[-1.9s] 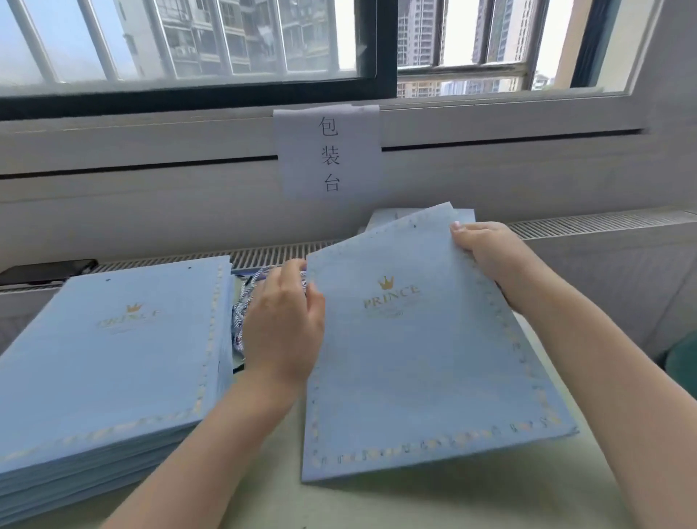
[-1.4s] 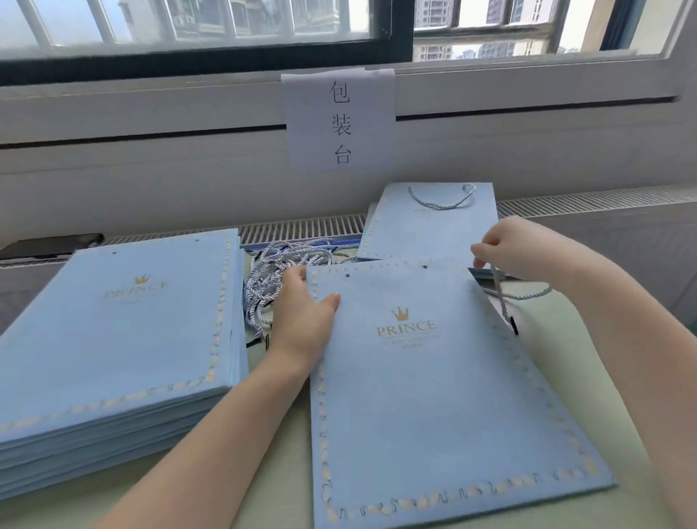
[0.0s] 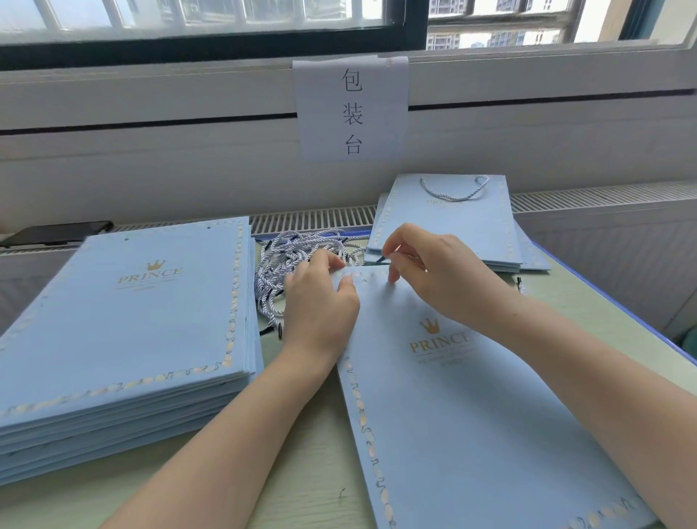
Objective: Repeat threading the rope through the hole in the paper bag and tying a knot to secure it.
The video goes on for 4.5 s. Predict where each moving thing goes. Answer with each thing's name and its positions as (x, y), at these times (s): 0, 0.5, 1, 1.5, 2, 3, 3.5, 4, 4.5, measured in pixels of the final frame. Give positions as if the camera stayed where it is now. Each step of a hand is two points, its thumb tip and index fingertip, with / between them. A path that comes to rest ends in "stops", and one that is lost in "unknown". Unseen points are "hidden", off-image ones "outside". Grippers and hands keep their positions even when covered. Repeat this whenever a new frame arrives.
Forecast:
blue-white twisted rope: (387, 260) (402, 270) (404, 264) (402, 269) (462, 325) (445, 316) (450, 325) stops
left hand: (343, 273)/(343, 263) (344, 271)/(346, 257) (341, 266)/(344, 253) (343, 267)/(344, 252) (352, 260)/(359, 248) (371, 277)/(365, 246) (363, 277)/(356, 267) (363, 274)/(363, 260) (365, 272)/(362, 251)
right hand: (396, 253)/(386, 255) (369, 270)/(363, 272) (372, 259)/(370, 260) (373, 261)/(371, 265) (370, 275)/(368, 260) (382, 260)/(361, 254) (367, 285)/(363, 274) (376, 247)/(360, 260) (370, 251)/(362, 266)

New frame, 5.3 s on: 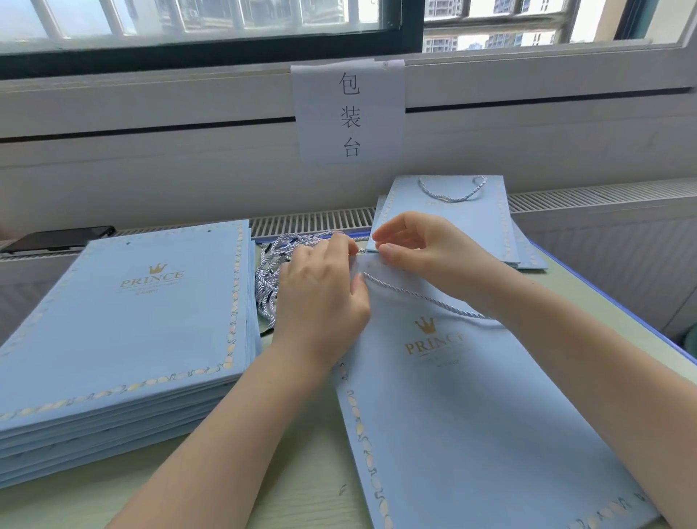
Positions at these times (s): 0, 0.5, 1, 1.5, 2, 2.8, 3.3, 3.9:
light blue PRINCE paper bag: (468, 397) (460, 402) (461, 407) (456, 410) (453, 408) (456, 409) (459, 411) (459, 414)
blue-white twisted rope: (430, 300) (417, 254) (450, 225) (440, 304) (431, 301) (424, 307) (452, 324) (456, 332)
left hand: (356, 270)/(352, 253) (323, 293)/(323, 287) (337, 296)/(355, 275) (381, 291)/(361, 280) (371, 273)/(358, 268) (379, 279)/(368, 272) (384, 280)/(371, 273) (387, 281)/(373, 271)
right hand: (377, 246)/(370, 239) (426, 246)/(433, 257) (485, 180)/(477, 207) (414, 279)/(417, 280) (400, 272)/(397, 274) (388, 256)/(400, 263) (411, 264)/(400, 253) (410, 285)/(404, 269)

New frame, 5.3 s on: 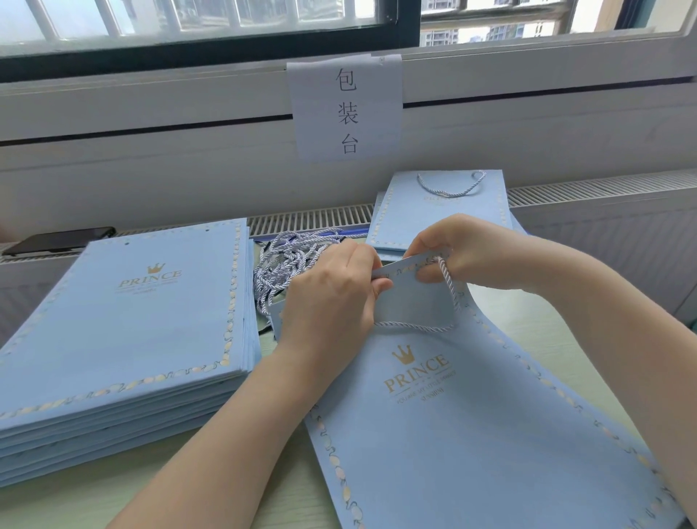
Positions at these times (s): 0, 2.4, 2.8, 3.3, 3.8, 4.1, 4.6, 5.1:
light blue PRINCE paper bag: (457, 412) (390, 223) (465, 268) (460, 341) (460, 341) (460, 341) (459, 354) (496, 380)
blue-white twisted rope: (451, 325) hidden hidden (402, 225) (402, 225) (402, 225) (407, 230) (375, 254)
blue-white twisted rope: hidden hidden hidden (359, 262) (411, 205) (430, 204) (392, 291) (517, 271)
left hand: (381, 280)/(369, 274) (344, 303)/(340, 306) (315, 301)/(326, 288) (336, 233)/(356, 226) (351, 252)/(370, 235) (331, 257)/(347, 260) (336, 292)/(322, 260) (352, 277)/(338, 281)
right hand: (413, 276)/(400, 274) (457, 202)/(440, 205) (505, 208)/(498, 226) (471, 258)/(478, 252) (417, 193)/(424, 226) (454, 191)/(438, 213) (401, 301)/(367, 291) (409, 256)/(384, 263)

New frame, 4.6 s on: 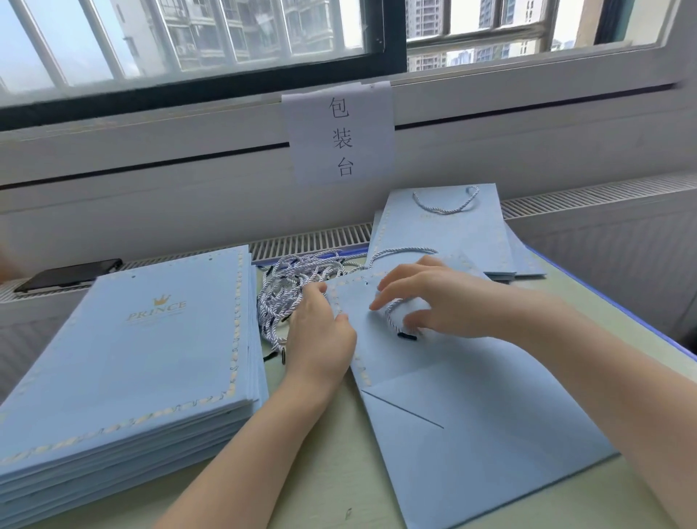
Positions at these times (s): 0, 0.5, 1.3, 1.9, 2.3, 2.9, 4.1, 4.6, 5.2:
light blue PRINCE paper bag: (463, 371) (502, 396) (503, 386) (504, 384) (503, 384) (506, 384) (505, 388) stops
blue-white twisted rope: (403, 251) (373, 276) hidden hidden hidden hidden hidden hidden hidden
blue-white twisted rope: (392, 311) (513, 286) (524, 280) (524, 280) (524, 281) (530, 279) (524, 282) (521, 283) (391, 303)
left hand: (338, 315)/(323, 283) (352, 299)/(339, 303) (368, 281)/(364, 275) (367, 277)/(364, 276) (364, 278)/(362, 278) (364, 275)/(363, 269) (378, 303)/(383, 290) (379, 298)/(379, 294) (379, 307)/(378, 297)
right hand: (402, 320)/(368, 312) (408, 276)/(383, 283) (390, 269)/(405, 292) (389, 264)/(397, 285) (389, 273)/(401, 293) (380, 277)/(371, 258) (373, 304)/(366, 271) (368, 303)/(375, 277) (384, 279)/(361, 276)

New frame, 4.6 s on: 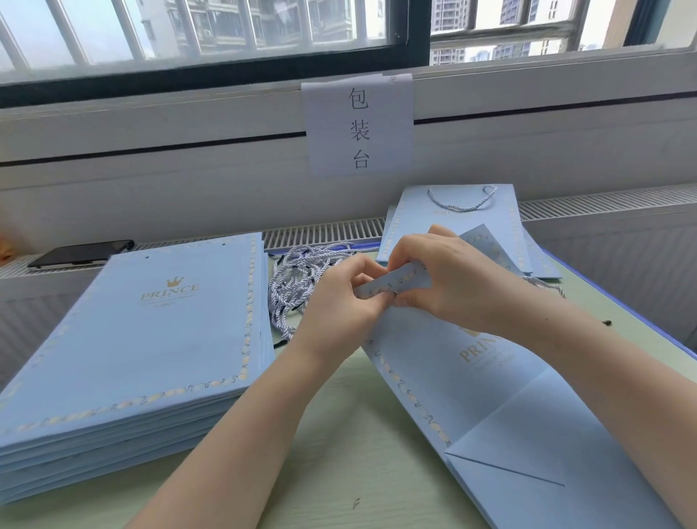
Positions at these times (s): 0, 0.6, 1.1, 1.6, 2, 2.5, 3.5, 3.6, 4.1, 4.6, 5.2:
light blue PRINCE paper bag: (518, 389) (519, 394) (517, 395) (515, 395) (514, 414) (514, 416) (510, 423) (509, 422) (508, 420) (516, 419) (513, 423)
blue-white twisted rope: (542, 284) (406, 297) (418, 311) (425, 314) (445, 248) (445, 315) (437, 326) (436, 329) (440, 322) (446, 333) (469, 365)
left hand: (393, 292)/(395, 287) (393, 301)/(393, 290) (389, 306)/(394, 297) (375, 293)/(366, 307) (371, 302)/(329, 314) (403, 316)/(384, 296) (386, 298)/(377, 311) (384, 297)/(377, 312) (393, 287)/(381, 304) (359, 307)/(381, 300) (377, 313)/(390, 299)
right hand: (383, 295)/(391, 270) (400, 273)/(376, 269) (403, 268)/(385, 262) (434, 307)/(435, 310) (470, 206)/(466, 228) (436, 279)/(434, 279) (399, 295)/(396, 295) (403, 298)/(394, 301) (399, 297)/(400, 292) (398, 284)/(392, 267) (401, 300)/(392, 294)

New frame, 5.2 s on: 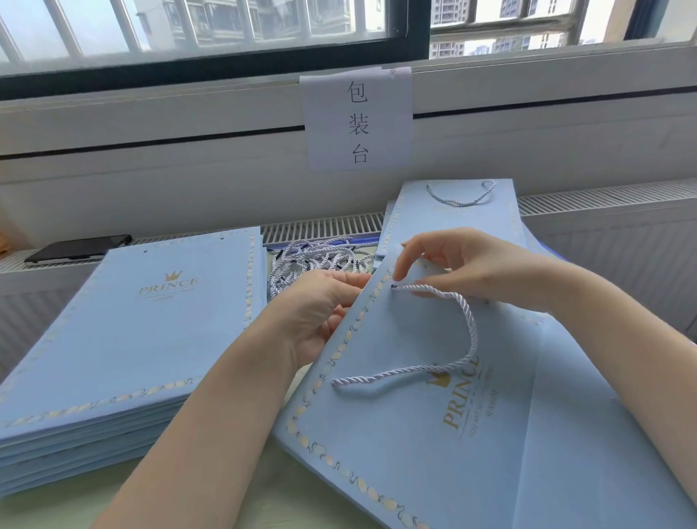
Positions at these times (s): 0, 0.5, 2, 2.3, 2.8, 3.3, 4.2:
light blue PRINCE paper bag: (512, 414) (513, 414) (362, 256) (381, 200) (448, 208) (465, 208) (442, 226)
blue-white twisted rope: hidden hidden hidden hidden (378, 174) (432, 174) (418, 179)
blue-white twisted rope: (468, 358) (451, 363) (345, 220) hidden hidden hidden hidden
left hand: (376, 306)/(389, 292) (381, 310)/(393, 299) (322, 245)/(339, 242) (316, 232)/(335, 213) (357, 309)/(345, 290) (353, 304)/(343, 284) (369, 277)/(377, 262)
right hand: (401, 293)/(392, 287) (390, 293)/(391, 288) (414, 356)/(373, 257) (451, 203)/(458, 202) (536, 197)/(509, 207) (470, 246)/(461, 241) (370, 312)/(363, 286)

